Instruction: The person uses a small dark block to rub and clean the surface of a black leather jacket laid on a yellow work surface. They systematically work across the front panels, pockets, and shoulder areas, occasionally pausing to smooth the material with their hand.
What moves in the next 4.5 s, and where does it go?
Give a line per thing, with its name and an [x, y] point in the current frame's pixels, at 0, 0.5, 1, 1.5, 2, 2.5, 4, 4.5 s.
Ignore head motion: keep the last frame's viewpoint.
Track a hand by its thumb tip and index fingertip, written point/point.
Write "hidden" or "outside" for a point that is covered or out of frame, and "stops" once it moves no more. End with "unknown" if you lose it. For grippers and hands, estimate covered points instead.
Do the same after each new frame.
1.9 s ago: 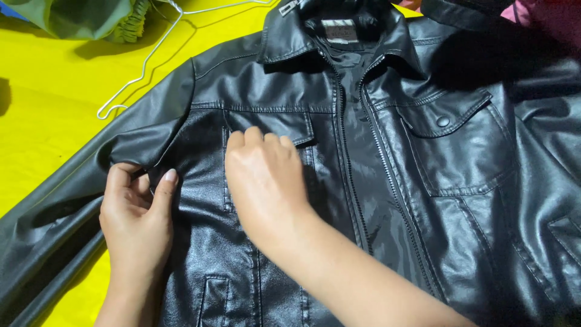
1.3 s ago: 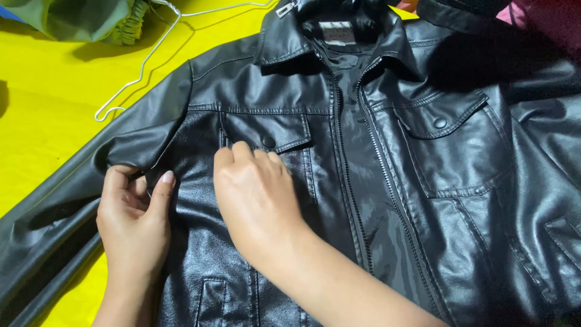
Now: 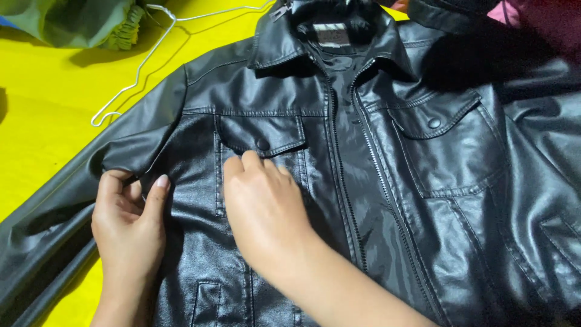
small dark brown sponge block: hidden hidden [220, 187] [217, 211] [216, 214] [215, 217] [221, 195] [218, 196]
right hand: [254, 193]/[237, 181] [249, 195]/[231, 180] [245, 201]/[230, 189] [230, 201]/[227, 191] [244, 182]/[239, 172] [217, 207]/[223, 203] [230, 200]/[231, 189] [233, 192]/[234, 188]

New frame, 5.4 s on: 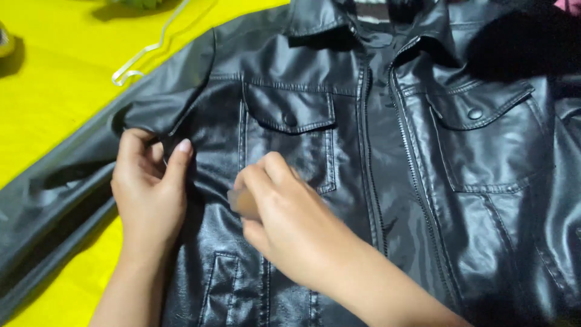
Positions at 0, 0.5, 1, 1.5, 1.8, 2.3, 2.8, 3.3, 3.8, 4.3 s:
small dark brown sponge block: [243, 202] [238, 167] [237, 127] [235, 118] [242, 158] [233, 193] [252, 151] [252, 96] [250, 122] [252, 101]
right hand: [242, 211]/[242, 192] [260, 174]/[241, 176] [264, 140]/[246, 138] [236, 124]/[248, 120] [259, 172]/[259, 183] [237, 196]/[240, 196] [252, 166]/[269, 109] [266, 109]/[256, 110] [251, 135]/[239, 138] [254, 118]/[247, 117]

